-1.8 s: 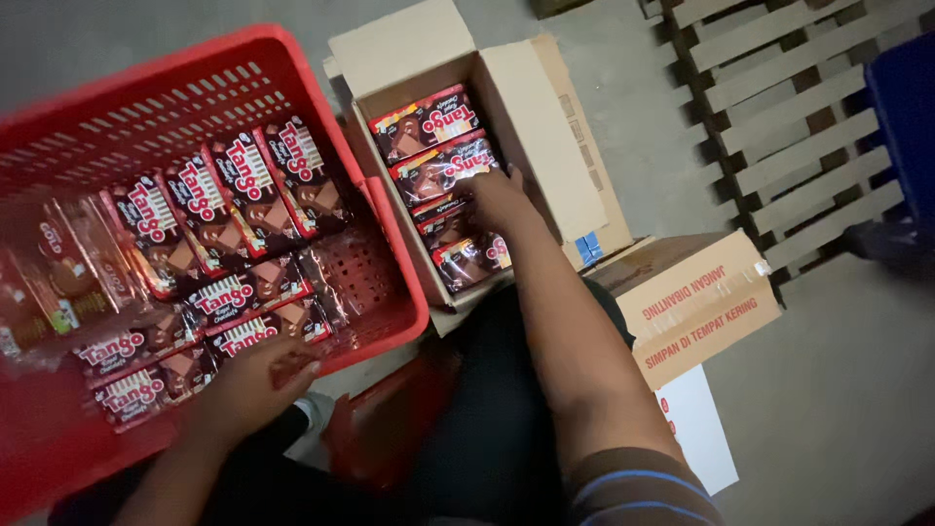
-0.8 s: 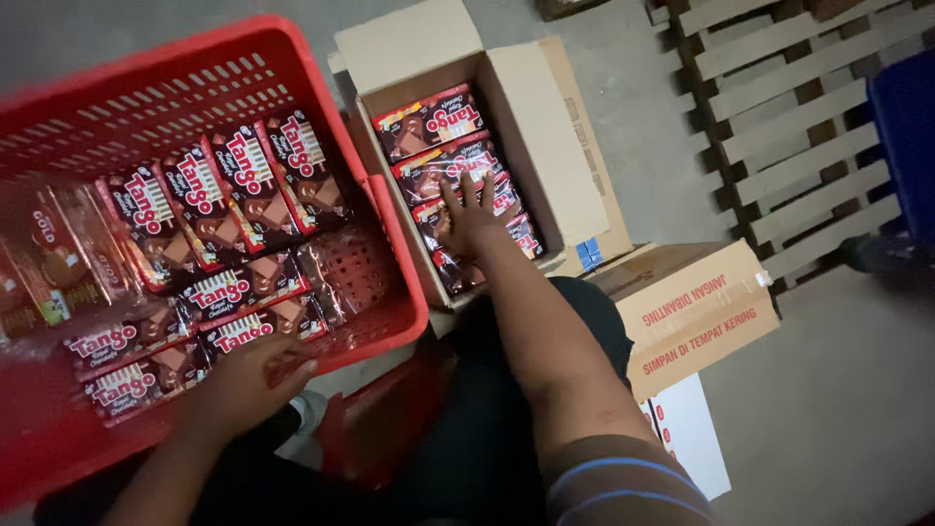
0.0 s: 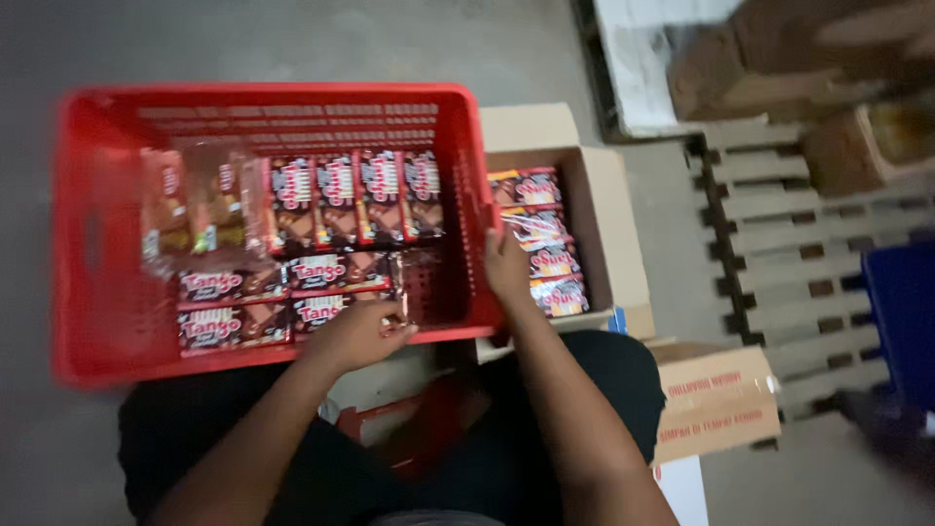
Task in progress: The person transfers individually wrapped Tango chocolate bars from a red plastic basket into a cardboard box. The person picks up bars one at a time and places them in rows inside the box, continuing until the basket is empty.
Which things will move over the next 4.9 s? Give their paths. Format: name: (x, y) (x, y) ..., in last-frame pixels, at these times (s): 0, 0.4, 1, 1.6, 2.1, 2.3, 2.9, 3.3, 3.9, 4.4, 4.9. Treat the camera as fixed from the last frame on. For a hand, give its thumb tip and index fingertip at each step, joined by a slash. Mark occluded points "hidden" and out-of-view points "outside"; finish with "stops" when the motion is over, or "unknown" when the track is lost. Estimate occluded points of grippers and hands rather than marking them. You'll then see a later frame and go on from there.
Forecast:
red plastic basket: (278, 234) (288, 228) (282, 231) (276, 228) (276, 232) (275, 228) (269, 232) (280, 265) (279, 249) (309, 237) (324, 224)
Tango chocolate bar: (380, 199) (380, 199) (380, 199) (381, 198) (373, 195) (355, 188) (300, 272) (405, 359) (553, 318) (545, 232) (520, 223)
left hand: (409, 337)/(403, 329) (387, 280)/(391, 279) (362, 230)/(371, 241) (374, 228)/(371, 242) (353, 205)/(359, 232) (329, 194)/(327, 208) (219, 282)/(240, 282) (346, 313)/(360, 319) (416, 340)/(411, 320) (391, 334)/(392, 321) (381, 329)/(379, 332)
right hand: (492, 229)/(499, 224) (493, 225)/(495, 235) (494, 232)/(495, 249) (484, 228)/(485, 241) (489, 231)/(490, 244) (487, 229)/(487, 243) (490, 241)/(499, 229) (446, 349)/(438, 320) (591, 320)/(589, 294) (569, 246)/(568, 225) (544, 220)/(526, 203)

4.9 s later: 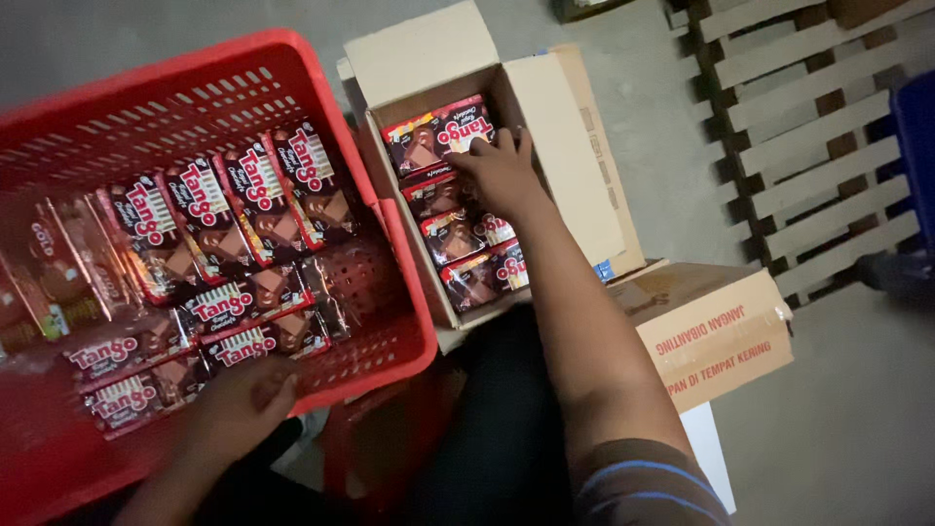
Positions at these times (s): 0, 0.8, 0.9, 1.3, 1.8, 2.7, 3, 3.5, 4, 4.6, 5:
red plastic basket: (175, 278) (175, 280) (174, 285) (171, 291) (127, 302) (86, 310) (100, 308) (107, 307) (98, 311) outside (53, 394)
Tango chocolate bar: (314, 183) (314, 183) (314, 183) (314, 183) (314, 183) (314, 183) (313, 181) (265, 173) (110, 326) outside (467, 382)
left hand: (295, 381)/(299, 377) (291, 389)/(297, 378) (291, 386)/(295, 392) (290, 385)/(295, 380) (301, 384)/(296, 377) (335, 223)/(318, 236) (328, 225)/(338, 229) (271, 196)/(290, 196) (113, 369)/(112, 322) (207, 477)/(225, 465) (342, 455)/(323, 387)
right hand: (474, 178)/(446, 161) (425, 201)/(427, 155) (424, 203)/(426, 156) (413, 213)/(427, 157) (403, 238)/(400, 213) (374, 228)/(386, 239) (380, 221)/(392, 241) (394, 213)/(394, 245) (380, 227)/(390, 240) (306, 489)/(288, 426) (507, 369)/(505, 330)

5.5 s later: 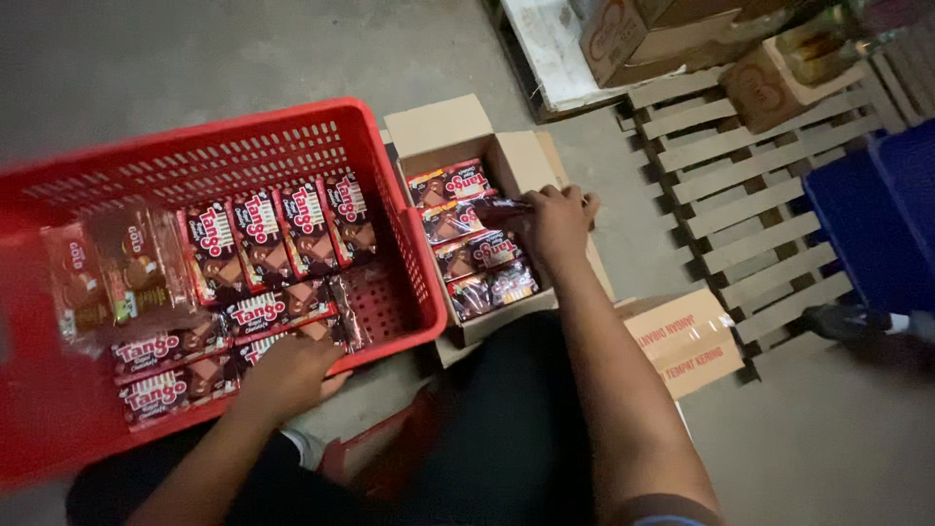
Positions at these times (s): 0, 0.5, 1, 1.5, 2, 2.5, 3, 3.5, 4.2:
red plastic basket: (197, 285) (229, 272) (231, 276) (233, 275) (232, 277) (233, 275) (192, 272) (178, 294) (198, 292)
Tango chocolate bar: (508, 226) (446, 184) (440, 183) (445, 181) stops
left hand: (346, 375)/(343, 357) (334, 396)/(327, 376) (330, 403)/(317, 395) (325, 408)/(312, 399) (326, 409)/(313, 396) (324, 406)/(313, 390) (339, 377)/(327, 366) (343, 374)/(324, 363) (308, 352)/(300, 358)
right hand: (522, 220)/(524, 203) (473, 185)/(456, 169) (456, 171)/(441, 167) (421, 196)/(426, 171) (440, 192)/(451, 164) (437, 189)/(442, 170) (405, 217)/(410, 211) (407, 225)/(417, 212) (408, 235)/(410, 222)

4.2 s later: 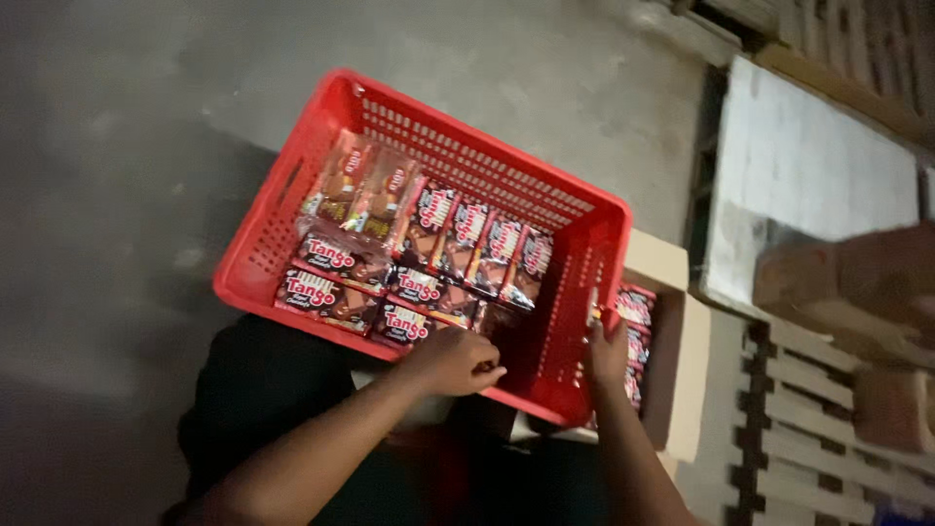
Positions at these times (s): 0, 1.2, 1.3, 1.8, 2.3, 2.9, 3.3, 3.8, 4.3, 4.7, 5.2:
red plastic basket: (431, 256) (430, 267) (430, 268) (435, 274) (421, 240) (472, 304) (452, 281) (460, 274) (470, 263) (475, 263) (467, 253)
Tango chocolate bar: (425, 224) (426, 221) (427, 216) (437, 212) (474, 367) (565, 461) (661, 457) (620, 416) (593, 417) (591, 412) (613, 417)
left hand: (500, 371)/(485, 369) (430, 248)/(422, 258) (432, 240)/(427, 250) (455, 226)/(457, 217) (435, 339)/(431, 331) (552, 438)/(531, 443) (484, 388)/(473, 365) (476, 376)/(455, 371) (451, 370)/(446, 369) stops
right hand: (593, 328)/(599, 319) (602, 330)/(599, 335) (603, 330)/(601, 338) (603, 330)/(606, 329) (607, 344)/(622, 331) (593, 483)/(592, 449) (693, 483)/(706, 458) (655, 418)/(661, 408) (624, 432)/(615, 405) (609, 412)/(613, 396) (593, 412)/(587, 381)

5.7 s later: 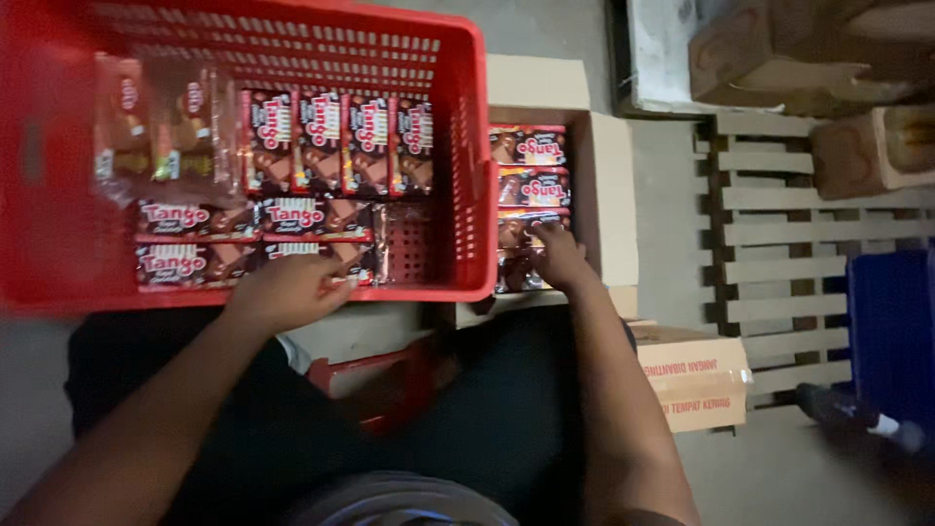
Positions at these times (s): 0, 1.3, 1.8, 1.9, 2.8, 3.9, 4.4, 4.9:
red plastic basket: (241, 161) (256, 171) (253, 168) (249, 166) (256, 169) (269, 194) (284, 172) (318, 158)
Tango chocolate bar: (320, 142) (320, 142) (321, 138) (329, 142) (289, 177) (463, 344) (578, 249) (536, 231)
left hand: (345, 288)/(338, 286) (301, 176)/(303, 178) (321, 168)/(320, 173) (331, 170)/(321, 185) (236, 159)/(260, 153) (386, 316)/(410, 292) (384, 295)/(377, 286) (374, 300)/(369, 290)
right hand: (528, 252)/(524, 230) (490, 217)/(492, 210) (491, 217)/(495, 217) (488, 215)/(492, 214) (489, 218)/(495, 219) (488, 346)/(477, 317) (589, 254)/(584, 234) (536, 227)/(530, 214)

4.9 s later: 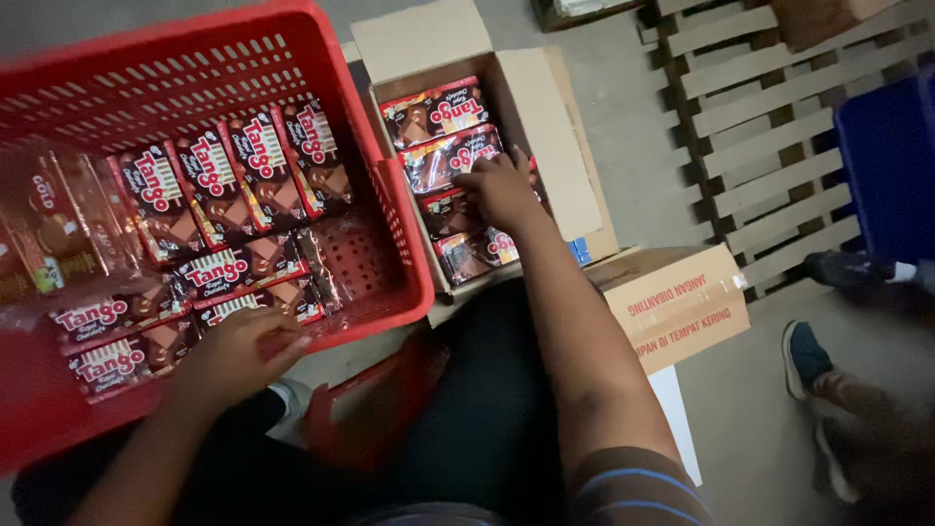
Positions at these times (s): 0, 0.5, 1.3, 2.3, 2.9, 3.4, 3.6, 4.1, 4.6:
red plastic basket: (178, 222) (192, 221) (178, 228) (172, 228) (85, 256) (124, 252) (127, 249) (113, 249) (88, 255)
left hand: (306, 348)/(300, 337) (300, 348)/(295, 346) (300, 354)/(293, 348) (300, 353)/(294, 343) (304, 354)/(296, 347) (154, 306)/(167, 293) (165, 294)/(179, 297) (278, 225)/(307, 241) (273, 203)/(287, 215)
right hand: (470, 200)/(459, 187) (440, 211)/(439, 183) (429, 244)/(443, 180) (448, 201)/(490, 169) (401, 197)/(413, 195) (395, 203)/(397, 193) (402, 203)/(403, 196) (398, 205)/(405, 192) (392, 204)/(401, 193)

